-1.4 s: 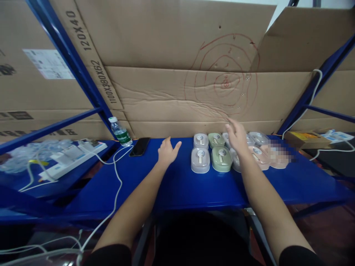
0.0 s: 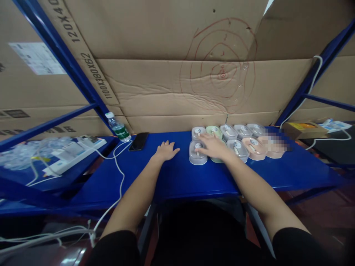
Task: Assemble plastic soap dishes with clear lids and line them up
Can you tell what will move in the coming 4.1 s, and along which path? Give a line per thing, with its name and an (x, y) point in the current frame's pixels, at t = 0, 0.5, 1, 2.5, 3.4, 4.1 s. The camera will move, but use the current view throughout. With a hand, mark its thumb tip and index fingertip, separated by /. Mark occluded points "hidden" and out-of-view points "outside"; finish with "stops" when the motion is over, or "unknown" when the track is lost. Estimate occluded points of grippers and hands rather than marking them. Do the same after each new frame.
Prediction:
clear soap dish lid: (197, 149) (190, 153) (190, 148) (190, 149) (188, 148) (187, 147)
grey soap dish shell: (197, 155) (191, 158) (190, 153) (190, 153) (189, 153) (188, 151)
left hand: (179, 149)/(173, 143) (180, 150)/(175, 143) (188, 147)/(186, 140) (189, 162)/(190, 141) (188, 162)/(188, 140) (187, 160)/(185, 139)
right hand: (195, 149)/(195, 137) (190, 165)/(185, 148) (195, 159)/(186, 149) (193, 160)/(190, 144) (194, 158)/(190, 143) (195, 156)/(191, 143)

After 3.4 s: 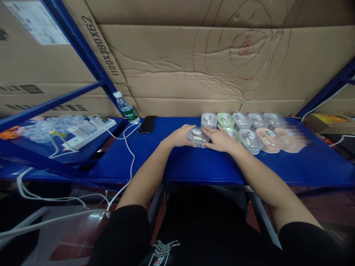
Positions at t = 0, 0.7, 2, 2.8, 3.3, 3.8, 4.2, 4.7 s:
clear soap dish lid: (197, 134) (196, 133) (192, 132) (163, 121) (170, 124) (164, 121) (162, 121) (161, 121)
left hand: (196, 148)/(197, 126) (195, 146)/(194, 125) (188, 142)/(191, 127) (159, 119)/(159, 120) (170, 129)/(164, 129) (166, 129)/(161, 130) (168, 128)/(161, 129) (191, 129)/(188, 123)
right hand: (203, 144)/(199, 130) (203, 143)/(200, 129) (202, 145)/(200, 123) (202, 146)/(198, 134) (202, 145)/(198, 136) (202, 146)/(198, 136) (204, 146)/(202, 142) (202, 139)/(201, 139)

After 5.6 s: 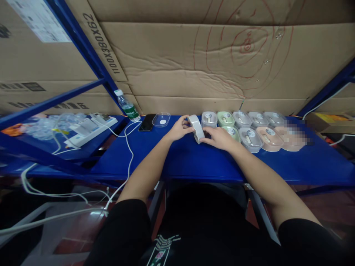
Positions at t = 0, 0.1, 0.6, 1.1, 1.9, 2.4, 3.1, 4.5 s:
grey soap dish shell: (196, 129) (196, 129) (196, 126) (197, 126) (199, 129) (199, 135) (200, 134) (205, 119)
cream soap dish tray: (192, 128) (192, 129) (192, 125) (192, 123) (195, 128) (194, 133) (178, 123) hidden
left hand: (195, 130)/(192, 117) (196, 128)/(193, 118) (199, 136)/(194, 111) (199, 136)/(195, 112) (198, 137)/(201, 118) (195, 139)/(203, 126) (185, 129)/(179, 125) (202, 130)/(197, 130)
right hand: (200, 140)/(200, 134) (201, 140)/(200, 134) (202, 137)/(202, 135) (199, 140)/(201, 138) (197, 149)/(202, 112) (196, 154)/(193, 120) (196, 153)/(194, 119) (198, 135)/(208, 108)

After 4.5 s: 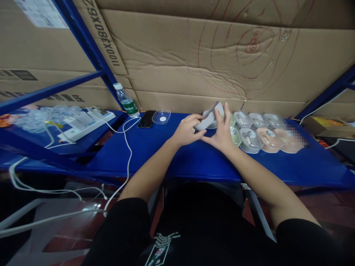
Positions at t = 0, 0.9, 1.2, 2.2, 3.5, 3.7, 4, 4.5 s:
grey soap dish shell: (210, 117) (180, 114) (180, 117) stops
cream soap dish tray: hidden (190, 127) (194, 125) (194, 121) (194, 118) stops
clear soap dish lid: (235, 134) (235, 134) (235, 134) (235, 134) (227, 134) (212, 135) (207, 136) (210, 122)
green soap dish shell: (236, 138) (236, 138) (236, 138) (236, 138) (227, 141) (212, 140) (206, 140) (207, 140)
left hand: (204, 129)/(199, 128) (179, 123)/(178, 119) (182, 125)/(181, 122) (188, 130)/(189, 127) (201, 133)/(200, 126) (204, 145)/(205, 126) (202, 149)/(207, 129) (204, 136)/(201, 113)
right hand: (199, 134)/(211, 107) (189, 148)/(190, 137) (189, 147)/(192, 135) (189, 146)/(194, 129) (215, 138)/(217, 130) (211, 147)/(203, 130) (211, 148)/(203, 129) (217, 116)/(218, 122)

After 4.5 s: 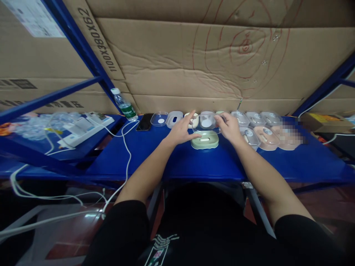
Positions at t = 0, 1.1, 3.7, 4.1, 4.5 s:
clear soap dish lid: (206, 123) (161, 117) stops
green soap dish shell: (205, 140) (204, 140) (193, 103) (175, 114) (175, 115)
cream soap dish tray: (205, 139) (204, 140) (200, 127) (184, 128) (184, 124)
left hand: (202, 137)/(198, 115) (163, 122)/(163, 119) (196, 143)/(200, 118) (181, 141)/(183, 125) (187, 137)/(186, 121)
right hand: (213, 117)/(215, 122) (206, 129)/(205, 122) unknown

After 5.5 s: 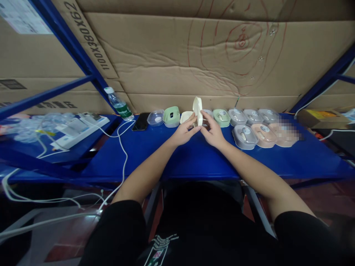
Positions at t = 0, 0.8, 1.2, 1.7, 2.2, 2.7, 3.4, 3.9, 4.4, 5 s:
cream soap dish tray: (197, 111) (189, 117) stops
clear soap dish lid: (207, 115) (207, 115) (207, 115) (207, 115) (207, 115) (207, 115) (205, 124) (207, 118) (209, 118) (153, 111)
grey soap dish base: (207, 118) (207, 118) (207, 118) (207, 118) (207, 118) (207, 118) (204, 129) stops
left hand: (200, 128)/(201, 116) (185, 125)/(189, 121) (183, 123)/(181, 114) (173, 122)/(174, 120) (172, 123)/(173, 120) (172, 123)/(173, 119) (186, 123)/(188, 119) (194, 130)/(197, 122) (197, 127)/(199, 125) (158, 115)/(158, 114)
right hand: (199, 126)/(198, 110) (199, 127)/(198, 117) (199, 128)/(198, 118) (201, 131)/(203, 117) (202, 132)/(203, 120) (202, 132)/(203, 117) (198, 134)/(201, 124) (205, 121)/(205, 113) (224, 105)/(218, 105) (199, 132)/(198, 121)

